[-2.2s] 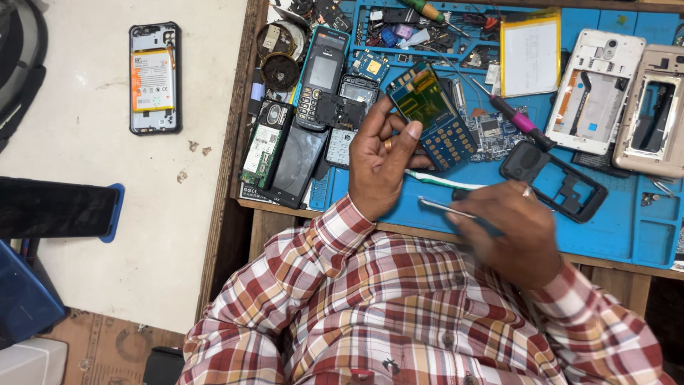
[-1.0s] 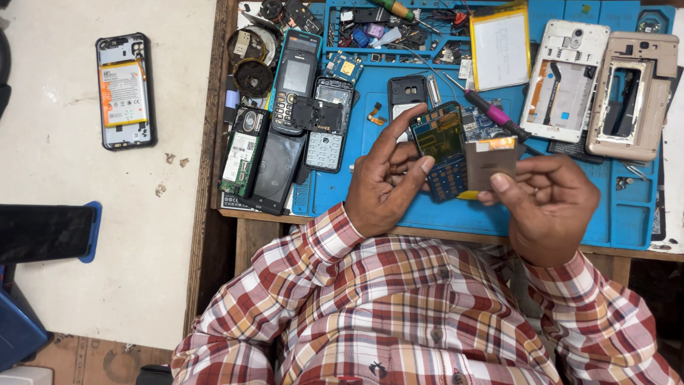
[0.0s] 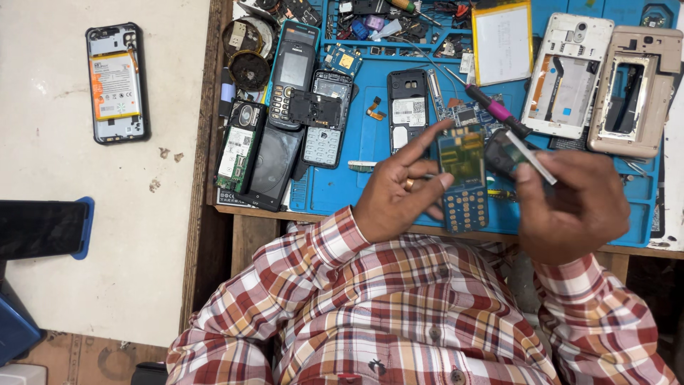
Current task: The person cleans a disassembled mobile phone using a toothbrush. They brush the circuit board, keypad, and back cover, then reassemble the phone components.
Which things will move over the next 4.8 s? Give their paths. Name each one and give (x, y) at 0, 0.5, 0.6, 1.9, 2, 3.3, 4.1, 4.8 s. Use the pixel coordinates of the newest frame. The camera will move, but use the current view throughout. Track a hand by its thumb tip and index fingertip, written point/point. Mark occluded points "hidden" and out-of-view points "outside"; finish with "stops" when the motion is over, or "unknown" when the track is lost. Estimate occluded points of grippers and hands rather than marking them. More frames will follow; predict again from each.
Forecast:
blue circuit board with keypad contacts: (463, 179) (455, 171) (456, 174) (469, 193) (469, 193) (472, 192) (462, 187) (462, 183)
small LCD screen: (529, 157) (509, 162) (503, 166) (478, 175) (479, 175) (472, 174) (464, 166) (464, 162)
left hand: (448, 182)/(445, 119) (436, 168)/(435, 112) (439, 169)/(438, 115) (450, 186)/(461, 131) (450, 187)/(462, 134) (451, 183)/(456, 125) (441, 163)/(450, 122) (450, 170)/(449, 121)
right hand: (529, 163)/(544, 160) (523, 171)/(529, 164) (520, 170)/(520, 171) (480, 181)/(497, 154) (478, 182)/(498, 156) (499, 168)/(502, 141) (485, 181)/(499, 134) (483, 181)/(496, 135)

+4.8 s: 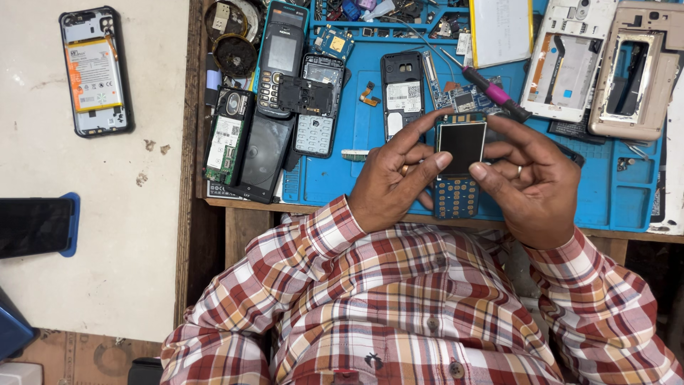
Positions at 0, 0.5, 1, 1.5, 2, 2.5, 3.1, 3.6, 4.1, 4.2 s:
blue circuit board with keypad contacts: (458, 171) (468, 167) (467, 171) (442, 134) (438, 129) (435, 131) (434, 135) (430, 127) (262, 28) (253, 25)
small LCD screen: (461, 149) (470, 145) (471, 154) (436, 114) (426, 106) (422, 107) (424, 110) (418, 101) hidden hidden
left hand: (446, 158)/(445, 105) (451, 168)/(453, 119) (449, 174)/(457, 132) (426, 140)/(425, 110) (418, 131)/(413, 109) (417, 131)/(408, 95) (416, 131)/(401, 80) (416, 129)/(390, 74) (206, 22)/(211, 5) (191, 18)/(195, 6)
right hand: (481, 168)/(494, 120) (488, 162)/(505, 115) (487, 171)/(496, 137) (467, 177)/(468, 145) (451, 186)/(472, 123) (476, 164)/(450, 143) (459, 179)/(462, 128) (450, 182)/(465, 129) (495, 157)/(509, 121) (484, 160)/(494, 129)

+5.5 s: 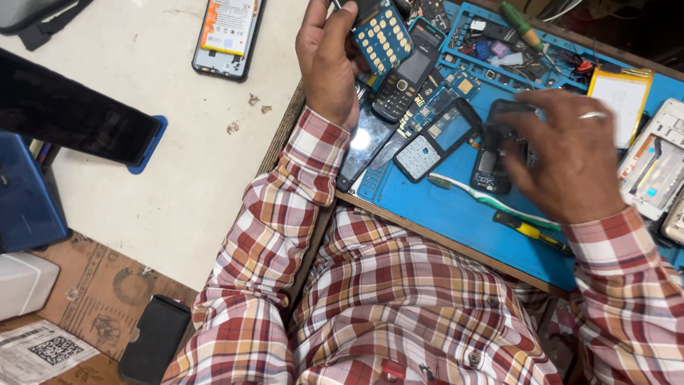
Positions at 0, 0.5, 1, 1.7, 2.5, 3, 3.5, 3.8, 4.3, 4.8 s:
blue circuit board with keypad contacts: (374, 24) (430, 48) (494, 131) (468, 110) (507, 149) (469, 101) (487, 122) (493, 125) (509, 146) (483, 115)
small LCD screen: (361, 5) (422, 10) (498, 105) (466, 85) (507, 119) (461, 77) (484, 97) (492, 101) (510, 121) (479, 89)
black phone front cover: (438, 140) (460, 144) (527, 236) (511, 203) (583, 153) (577, 184) (561, 194) stops
rubber phone keypad: (418, 157) (436, 158) (464, 185) (506, 225) (502, 224) (502, 224) (497, 226) (493, 225) (525, 202) (581, 87)
black plastic inner phone plate: (504, 135) (522, 133) (545, 131) stops
left hand: (349, 6)/outside (417, 31)/outside (486, 119)/(490, 78) (460, 101)/(452, 62) (499, 129)/(492, 81) (460, 88)/(442, 40) (477, 107)/(465, 60) (483, 112)/(473, 65) (499, 131)/(491, 84) (472, 102)/(458, 53)
right hand: (505, 148)/(500, 119) (492, 170)/(491, 151) (543, 221)/(532, 212) (484, 232)/(523, 177) (528, 196)/(575, 168) (543, 222)/(572, 197) (487, 255)/(503, 212) (485, 245)/(504, 231) (499, 217)/(527, 200) (631, 109)/(630, 90)

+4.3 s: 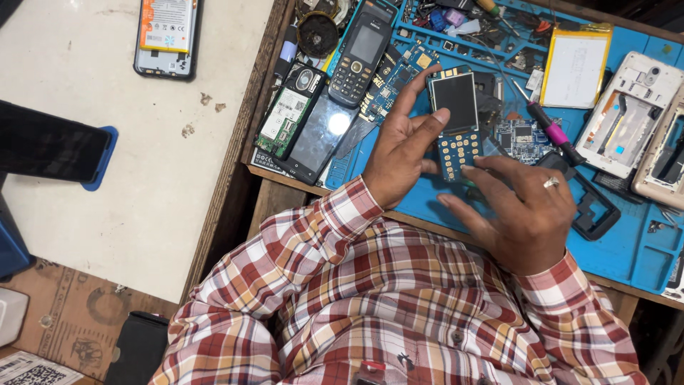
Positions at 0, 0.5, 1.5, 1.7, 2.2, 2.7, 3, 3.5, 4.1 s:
blue circuit board with keypad contacts: (456, 128) (427, 98) (449, 127) (447, 124) (449, 127) (447, 122) (441, 115) (443, 118) hidden
small LCD screen: (454, 103) (420, 72) (450, 97) (450, 98) (447, 100) (443, 96) (435, 89) stops
black phone front cover: (494, 156) (494, 156) (494, 156) (494, 156) (494, 156) (494, 156) (494, 156) (517, 131) (433, 107)
rubber phone keypad: (472, 184) (518, 62) (453, 156) (449, 152) (454, 153) (451, 149) (447, 141) (452, 144) (456, 139)
left hand: (443, 114)/(434, 65) (413, 86)/(396, 36) (438, 109)/(429, 58) (439, 111)/(432, 61) (437, 112)/(428, 61) (434, 107)/(424, 61) (427, 100)/(413, 55) (409, 90)/(412, 60) (403, 92)/(416, 64)
right hand: (453, 201)/(477, 181) (567, 81)/(565, 61) (472, 165)/(458, 136) (465, 164)/(456, 125) (467, 182)/(462, 139) (479, 185)/(480, 128) (495, 219)/(528, 156) (499, 179)/(542, 127) (427, 158)/(464, 102)

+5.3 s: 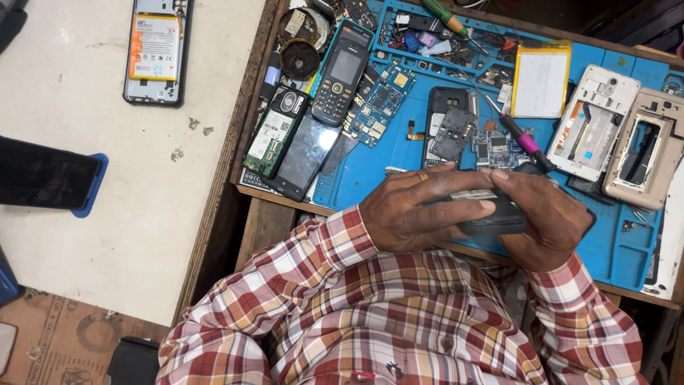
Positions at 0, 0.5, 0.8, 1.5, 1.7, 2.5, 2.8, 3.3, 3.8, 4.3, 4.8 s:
black phone front cover: (486, 213) (462, 191) (467, 201) (451, 208) (491, 177) (508, 165) (516, 163) (504, 173) (511, 181) (520, 163) (526, 175)
rubber phone keypad: hidden (443, 217) (447, 232) hidden hidden hidden hidden hidden hidden hidden hidden
left hand: (461, 237)/(484, 207) (448, 167)/(461, 154) (455, 175)/(469, 168) (457, 179)/(481, 189) (459, 170)/(478, 177) (466, 196)/(473, 170) (466, 193)/(473, 165) (456, 187)/(464, 165) (468, 194)/(468, 178) (456, 164)/(466, 170) (467, 187)/(477, 149)
right hand: (482, 204)/(500, 171) (479, 189)/(490, 170) (490, 186)/(491, 182) (484, 198)/(483, 170) (503, 185)/(514, 164) (538, 178)/(529, 165) (552, 174)/(543, 160) (518, 180)/(516, 169) (494, 183)/(496, 175) (484, 192)/(492, 160) (483, 195)/(502, 177)

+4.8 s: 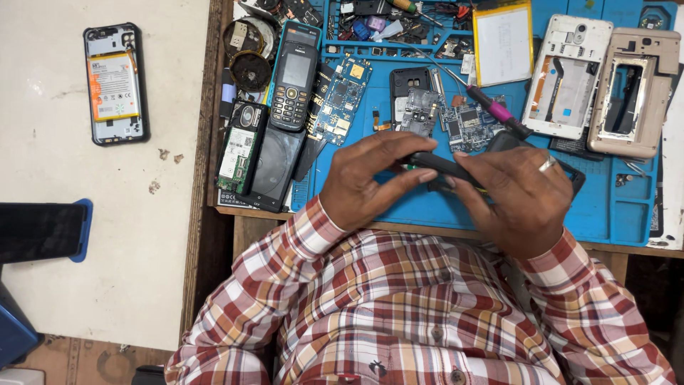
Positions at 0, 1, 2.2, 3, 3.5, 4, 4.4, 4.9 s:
blue circuit board with keypad contacts: (444, 158) (436, 167) (414, 156) hidden hidden hidden hidden hidden
black phone front cover: (447, 169) (440, 157) (412, 153) (447, 170) (450, 177) (448, 183) (448, 183) (451, 167)
left hand: (430, 175)/(432, 135) (405, 171)/(399, 153) (407, 148)/(387, 78) (427, 190)/(427, 160) (427, 194)/(426, 167) (437, 198)/(435, 176) (441, 201)/(443, 167) (418, 184)/(427, 159)
right hand: (453, 178)/(466, 158) (491, 160)/(484, 144) (411, 195)/(405, 186) (478, 178)/(474, 147) (468, 182)/(467, 162) (472, 182)/(454, 166) (502, 175)/(479, 165) (486, 169)/(486, 147)

